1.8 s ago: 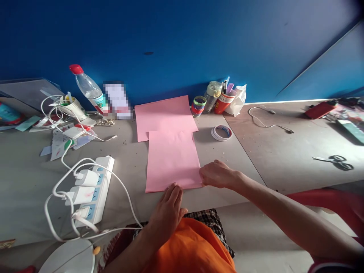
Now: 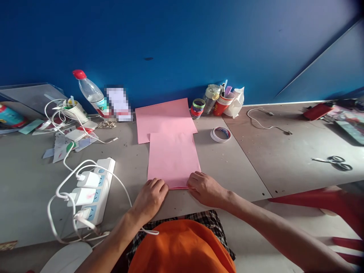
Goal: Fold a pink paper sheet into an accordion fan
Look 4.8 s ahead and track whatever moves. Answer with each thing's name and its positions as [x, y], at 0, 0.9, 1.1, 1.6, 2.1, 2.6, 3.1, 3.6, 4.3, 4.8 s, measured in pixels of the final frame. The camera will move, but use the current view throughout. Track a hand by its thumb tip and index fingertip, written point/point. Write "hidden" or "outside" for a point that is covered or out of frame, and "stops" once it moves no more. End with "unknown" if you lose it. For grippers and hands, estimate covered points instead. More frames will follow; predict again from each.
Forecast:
pink paper sheet: [173, 160] [178, 174] [185, 253] [181, 222] [181, 215] stops
left hand: [164, 189]/[165, 193] [159, 199]/[165, 202] [154, 252]/[150, 256] [158, 172]/[162, 177] [160, 170]/[163, 173] [162, 171]/[165, 174] [163, 173]/[166, 177] [161, 180]/[166, 177] [160, 184]/[167, 175] [158, 184]/[166, 174]
right hand: [190, 188]/[191, 189] [203, 195]/[205, 201] [229, 242]/[232, 240] [191, 169]/[190, 172] [184, 167]/[183, 169] [182, 167]/[181, 169] [181, 170]/[182, 174] [183, 173]/[184, 176] [191, 176]/[185, 174] [201, 174]/[192, 173]

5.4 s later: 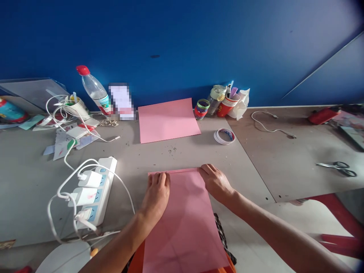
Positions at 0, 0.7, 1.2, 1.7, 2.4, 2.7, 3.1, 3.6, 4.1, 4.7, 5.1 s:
pink paper sheet: [181, 217] [182, 217] [181, 216] [182, 217] [182, 217] [182, 217] [182, 217] [182, 217] [180, 215] [180, 214] [179, 201]
left hand: [161, 186]/[169, 175] [179, 187]/[178, 171] [182, 188]/[178, 170] [179, 189]/[173, 170] [178, 189]/[169, 172] [178, 189]/[169, 172] [175, 192]/[172, 177] [163, 176]/[167, 170] [160, 169]/[162, 174] [158, 170]/[161, 173] [155, 161]/[161, 159]
right hand: [208, 175]/[200, 176] [208, 177]/[199, 174] [207, 176]/[200, 175] [208, 176]/[199, 174] [208, 175]/[199, 174] [208, 175]/[199, 174] [209, 176]/[199, 175] [208, 175]/[200, 174] [195, 165]/[191, 166] [193, 167]/[191, 169] [195, 157]/[190, 155]

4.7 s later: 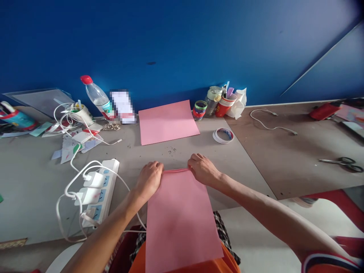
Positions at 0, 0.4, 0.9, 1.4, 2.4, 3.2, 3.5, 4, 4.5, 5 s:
pink paper sheet: [180, 212] [179, 199] [175, 142] [177, 169] [174, 162] stops
left hand: [158, 170]/[161, 173] [155, 161]/[161, 159] [138, 131]/[148, 125] [154, 148]/[160, 147] [162, 192]/[167, 193] [172, 193]/[175, 192] [170, 195]/[173, 195] [171, 195]/[174, 196] [171, 191]/[172, 195] [170, 191]/[172, 193]
right hand: [192, 167]/[190, 168] [193, 156]/[188, 155] [208, 116]/[197, 114] [200, 140]/[196, 143] [197, 186]/[197, 190] [189, 192]/[186, 190] [189, 193]/[189, 195] [188, 192]/[189, 196] [188, 190]/[187, 193] [188, 189]/[187, 190]

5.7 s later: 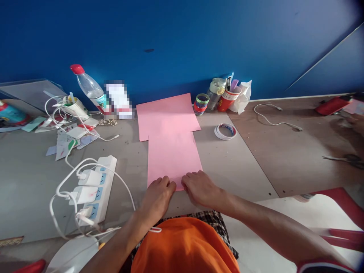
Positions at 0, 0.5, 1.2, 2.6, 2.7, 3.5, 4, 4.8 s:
left hand: [169, 190]/[171, 191] [168, 188]/[171, 191] [171, 186]/[172, 190] [160, 187]/[161, 189] [159, 187]/[160, 190] [157, 190]/[159, 191] [158, 190]/[164, 189] [159, 192]/[163, 192]
right hand: [188, 187]/[186, 186] [188, 187]/[186, 186] [188, 186]/[186, 186] [205, 182]/[206, 187] stops

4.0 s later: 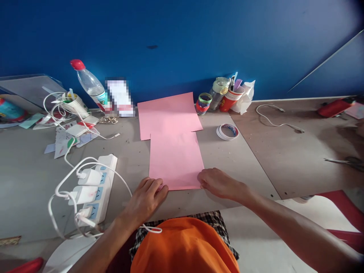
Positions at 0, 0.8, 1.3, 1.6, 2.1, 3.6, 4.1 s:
left hand: [160, 190]/[166, 189] [161, 192]/[164, 192] [160, 193]/[165, 192] [163, 193]/[166, 194] [163, 192]/[166, 194] [172, 190]/[173, 192] [173, 189]/[173, 192]
right hand: [205, 183]/[207, 188] [206, 183]/[207, 188] [206, 183]/[207, 187] [205, 183]/[206, 187] [204, 183]/[206, 186] [184, 188]/[183, 189] [185, 186]/[186, 187]

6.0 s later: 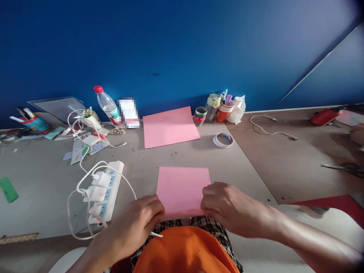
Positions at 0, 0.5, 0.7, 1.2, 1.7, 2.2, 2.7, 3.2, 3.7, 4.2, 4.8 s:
pink paper sheet: [183, 191] [189, 240] [187, 229] [184, 224] [184, 222] stops
left hand: [160, 212]/[160, 222] [161, 203]/[158, 202] [161, 191]/[160, 192] [155, 185]/[154, 188] [172, 180]/[174, 181] [172, 179]/[174, 184] [172, 177]/[174, 182] [173, 184]/[175, 188] [170, 192]/[178, 184] [170, 194]/[179, 182] [177, 203]/[173, 183]
right hand: [206, 207]/[212, 221] [198, 193]/[198, 196] [194, 185]/[194, 188] [191, 182]/[193, 186] [190, 180]/[190, 183] [187, 179]/[186, 180] [187, 178]/[186, 180] [188, 181]/[190, 185] [190, 185]/[182, 181] [188, 188]/[180, 179] [188, 188]/[181, 179]

